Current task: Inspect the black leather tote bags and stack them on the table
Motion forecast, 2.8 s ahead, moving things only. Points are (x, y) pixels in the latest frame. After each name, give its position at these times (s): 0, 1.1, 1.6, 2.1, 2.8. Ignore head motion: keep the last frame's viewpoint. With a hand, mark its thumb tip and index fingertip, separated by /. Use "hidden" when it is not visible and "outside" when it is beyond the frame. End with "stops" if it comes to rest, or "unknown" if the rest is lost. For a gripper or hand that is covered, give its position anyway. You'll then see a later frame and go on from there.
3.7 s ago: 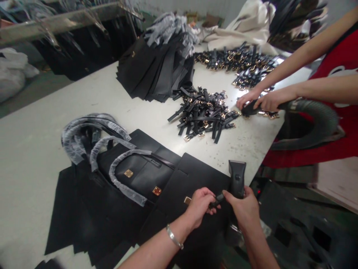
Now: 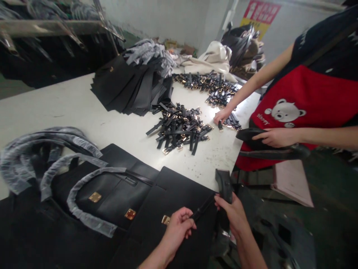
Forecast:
black electric thread trimmer: (224, 196) (223, 192) (215, 199) (180, 208) (164, 260)
black strap with gold buckle: (201, 210) (201, 207) (176, 156) (174, 158) (174, 158)
left hand: (195, 219)/(194, 219) (187, 217)/(194, 207) (166, 168)/(164, 159) (175, 261)/(172, 235) outside
right hand: (215, 195)/(219, 194) (214, 196)/(218, 195) (211, 206)/(218, 194) (175, 213)/(178, 197) outside/(168, 240)

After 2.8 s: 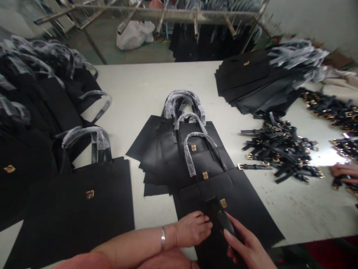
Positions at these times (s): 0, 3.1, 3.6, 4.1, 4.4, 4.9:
black electric thread trimmer: (223, 223) hidden hidden (215, 231) (218, 240) (250, 243)
black leather tote panel with handle: (227, 213) (215, 176) (80, 229) (35, 228) (64, 211) (64, 211)
black leather tote panel with handle: (205, 177) (205, 177) (205, 177) (205, 177) (205, 177) (205, 202)
left hand: (207, 233)/(209, 231) (201, 179)/(198, 177) (24, 183)/(68, 167) (12, 169)/(28, 172) (158, 198)/(165, 189) (203, 229)/(209, 210)

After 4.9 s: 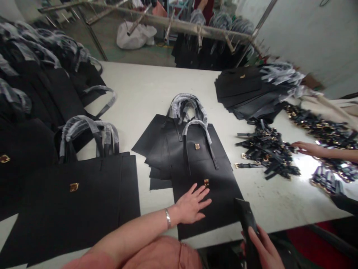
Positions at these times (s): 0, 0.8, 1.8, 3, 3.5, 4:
black electric thread trimmer: (248, 226) (222, 191) (184, 194) hidden hidden (254, 229)
black leather tote panel with handle: (208, 194) (204, 205) (208, 207) (208, 207) (197, 203) (199, 205)
left hand: (206, 218)/(211, 201) (204, 236)/(211, 218) (208, 236)/(211, 223) (186, 184)/(184, 183) (229, 194)/(219, 196) (210, 213)/(216, 201)
right hand: (248, 226)/(247, 222) (221, 187)/(218, 185) (183, 193)/(187, 186) unknown

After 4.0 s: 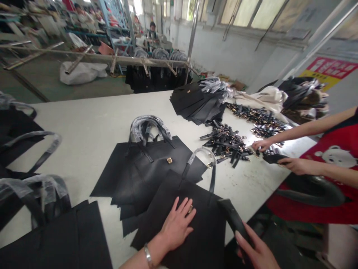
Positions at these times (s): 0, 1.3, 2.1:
black electric thread trimmer: (235, 223) (197, 223) (196, 202)
black leather tote panel with handle: (186, 224) (198, 235) (197, 234)
left hand: (196, 228)/(198, 211) (189, 237)/(192, 224) (184, 238)/(188, 224)
right hand: (238, 229)/(237, 221) (197, 228)/(197, 216) (194, 211)/(197, 197)

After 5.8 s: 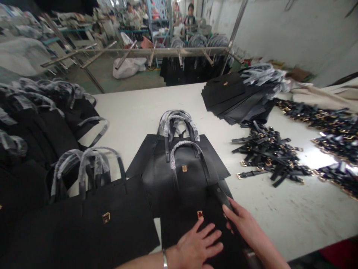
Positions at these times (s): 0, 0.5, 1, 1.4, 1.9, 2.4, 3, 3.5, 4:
black electric thread trimmer: (225, 203) (237, 193) (241, 197) (241, 192) (207, 220) (209, 221) (183, 214) (185, 213) (198, 213)
black leather tote panel with handle: (201, 226) (202, 226) (202, 225) (203, 227) (224, 236) (220, 234) (223, 230) (223, 229) (221, 228)
left hand: outside/(224, 245) (214, 268)/(223, 245) (213, 265)/(222, 245) (214, 268)/(222, 245) (212, 255)/(213, 243) (200, 253)/(205, 235) (198, 250)/(198, 248) (199, 248)/(199, 245) (199, 250)/(203, 236)
right hand: (224, 206)/(222, 199) (233, 191)/(232, 187) (234, 188)/(234, 194) (236, 187)/(236, 186) (207, 229)/(208, 216) (202, 218)/(206, 209) (180, 222)/(186, 207) (181, 220)/(187, 205) (194, 222)/(199, 205)

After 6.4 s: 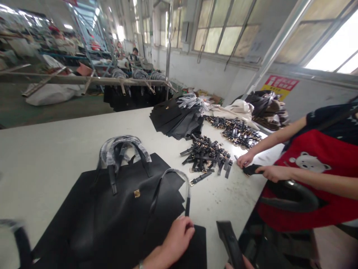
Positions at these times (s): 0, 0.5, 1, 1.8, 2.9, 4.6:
black leather tote panel with handle: (168, 247) (185, 192) (185, 192) (185, 192) (185, 192) hidden
black strap with gold buckle: hidden (210, 164) (211, 163) (212, 160) (216, 164) (214, 177)
left hand: (192, 229)/(193, 231) (214, 175)/(216, 175) unknown

